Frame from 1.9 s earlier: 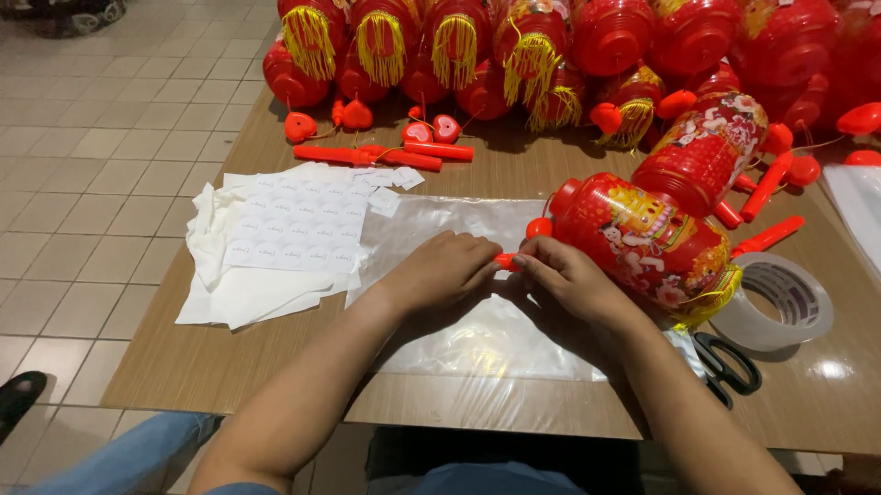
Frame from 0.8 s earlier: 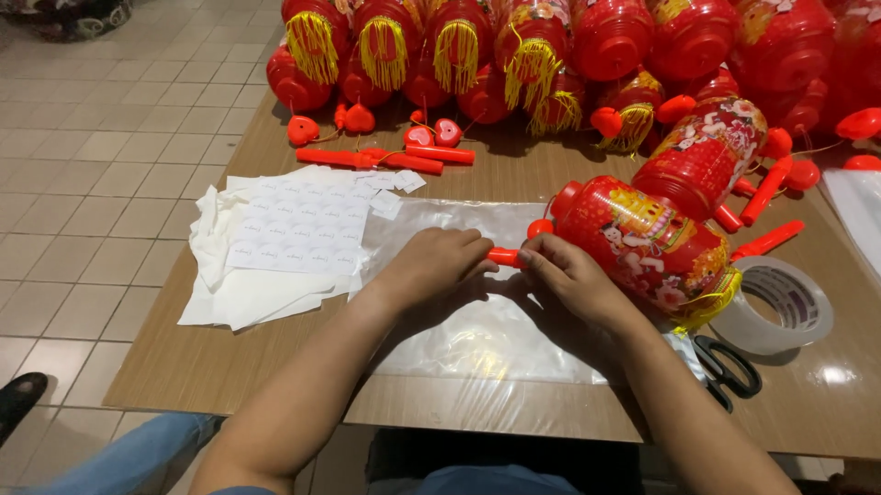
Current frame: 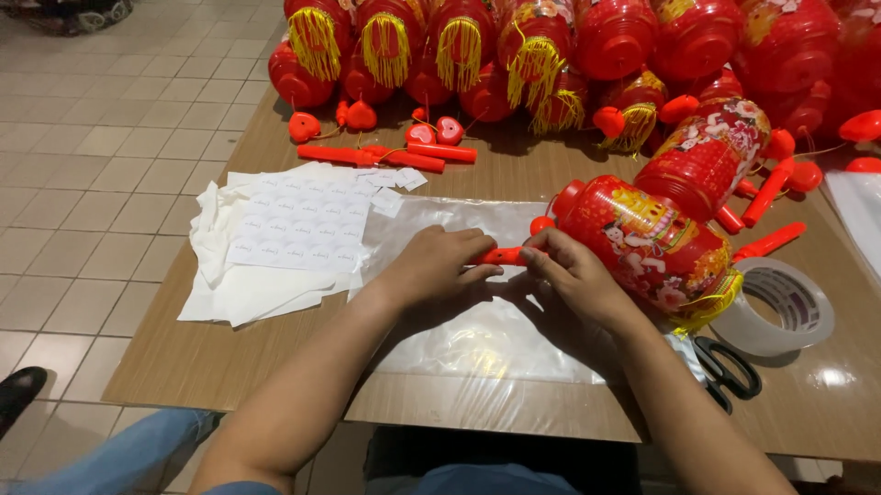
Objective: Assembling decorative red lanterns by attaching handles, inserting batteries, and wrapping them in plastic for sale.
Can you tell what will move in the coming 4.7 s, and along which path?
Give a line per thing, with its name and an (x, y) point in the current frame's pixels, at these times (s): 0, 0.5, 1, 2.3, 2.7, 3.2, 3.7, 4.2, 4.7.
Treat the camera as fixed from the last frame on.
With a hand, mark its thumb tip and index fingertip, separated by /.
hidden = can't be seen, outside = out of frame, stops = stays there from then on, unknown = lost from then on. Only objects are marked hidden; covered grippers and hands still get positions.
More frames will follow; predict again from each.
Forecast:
right hand: (523, 254)/(516, 258) (508, 279)/(501, 256) (519, 261)/(508, 255) (520, 265)/(514, 248) stops

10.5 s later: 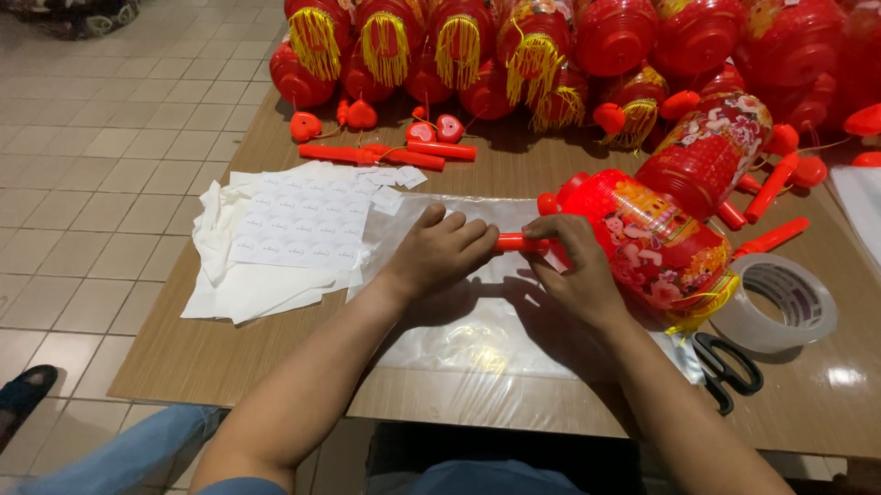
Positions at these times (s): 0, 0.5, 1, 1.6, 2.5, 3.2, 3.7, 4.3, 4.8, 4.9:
red plastic tube handle: (505, 242) (504, 239) (482, 249) (483, 256) (483, 266) (509, 257) (497, 278) (466, 254) stops
red handle cap with wired heart charm: (548, 206) (548, 205) (540, 218) (538, 223) (539, 233) (541, 233) (535, 243) (532, 247) (531, 236) (532, 238)
left hand: (495, 241)/(490, 234) (498, 239)/(493, 230) (490, 258)/(488, 253) (496, 268)/(473, 272) (493, 287)/(489, 278) (495, 268)/(499, 246) (486, 293)/(493, 281) (499, 277)/(498, 262) (469, 263)/(487, 249) (475, 265)/(493, 248)
right hand: (523, 255)/(527, 238) (524, 247)/(529, 238) (513, 263)/(510, 236) (506, 274)/(506, 243) (515, 265)/(509, 269) (516, 273)/(512, 270) (499, 291)/(502, 289) (492, 292)/(507, 296) (487, 287)/(499, 270) (491, 286)/(499, 275)

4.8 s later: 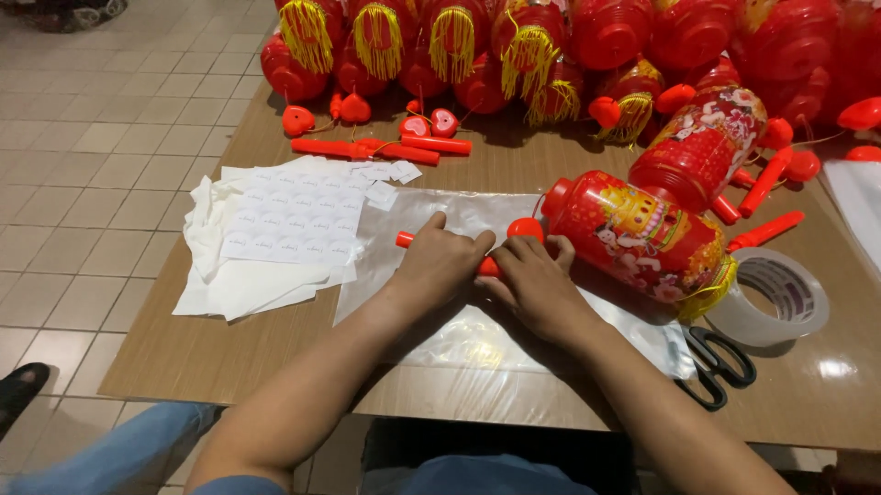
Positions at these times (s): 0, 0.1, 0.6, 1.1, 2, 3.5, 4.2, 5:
red plastic tube handle: (454, 256) (457, 256) (473, 267) (475, 277) (483, 268) (488, 245) (474, 261) (474, 262)
red handle cap with wired heart charm: (524, 231) (525, 233) (527, 230) (526, 228) (531, 217) (546, 208) (537, 212) (536, 214)
left hand: (463, 259)/(480, 244) (469, 260)/(487, 244) (464, 281)/(482, 248) (477, 297)/(485, 267) (469, 282)/(488, 248) (476, 261)/(486, 234) (466, 279)/(475, 255) (461, 278)/(471, 258)
right hand: (481, 283)/(493, 265) (484, 281)/(493, 270) (484, 284)/(491, 263) (489, 289)/(492, 267) (489, 287)/(494, 260) (500, 259)/(507, 244) (496, 272)/(498, 260) (495, 274)/(494, 258)

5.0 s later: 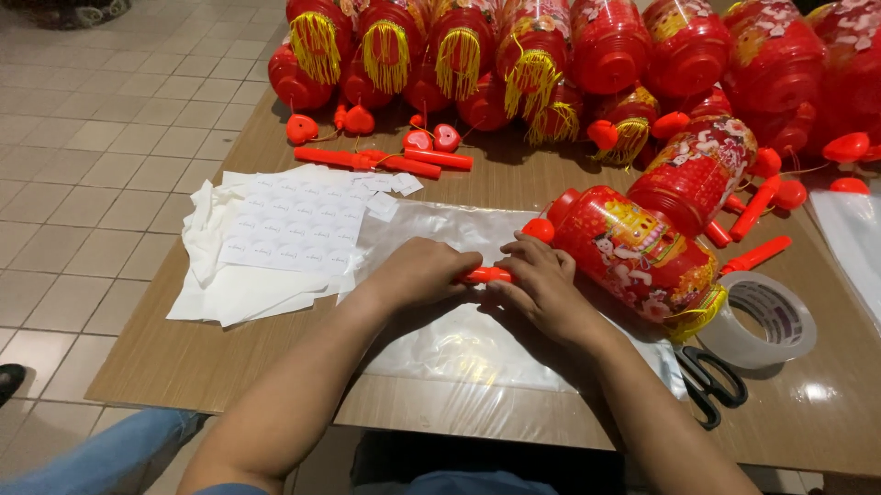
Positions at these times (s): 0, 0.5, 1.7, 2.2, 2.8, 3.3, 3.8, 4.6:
red plastic tube handle: (475, 275) (451, 281) (472, 245) (474, 240) (477, 242) (451, 215) (471, 254) (437, 220)
red handle cap with wired heart charm: (538, 231) (511, 257) (522, 227) stops
pair of blue batteries: hidden hidden hidden (547, 249) (520, 284) (533, 263) (526, 276) hidden
left hand: (462, 291)/(472, 271) (461, 310)/(455, 303) (478, 270)/(496, 245) (482, 257)/(488, 223) (485, 257)/(501, 261) (468, 227)/(459, 207) (503, 252)/(498, 235) (444, 200)/(448, 192)
right hand: (495, 288)/(494, 272) (504, 270)/(503, 249) (515, 253)/(499, 258) (564, 221)/(543, 241) (513, 246)/(497, 262) (528, 254)/(532, 253) (515, 274)/(504, 253) (490, 293)/(484, 263)

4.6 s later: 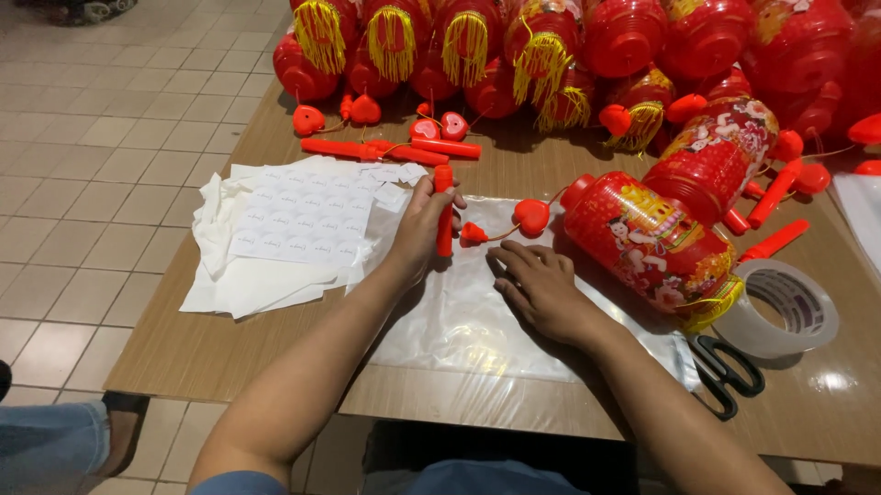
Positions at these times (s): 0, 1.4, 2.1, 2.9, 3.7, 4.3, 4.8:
red plastic tube handle: (443, 210) (487, 213) (496, 227) (484, 247) (482, 238) (486, 221) (487, 218)
left hand: (450, 190)/(454, 181) (481, 223)/(489, 203) (487, 235)/(488, 219) (476, 248)/(484, 249) (485, 257)/(485, 233) (472, 233)/(471, 211) (475, 223)/(468, 212)
right hand: (498, 283)/(492, 253) (516, 237)/(523, 207) (517, 247)/(516, 220) (511, 264)/(511, 241) (512, 254)/(514, 236) (527, 238)/(523, 225) (533, 228)/(526, 220)

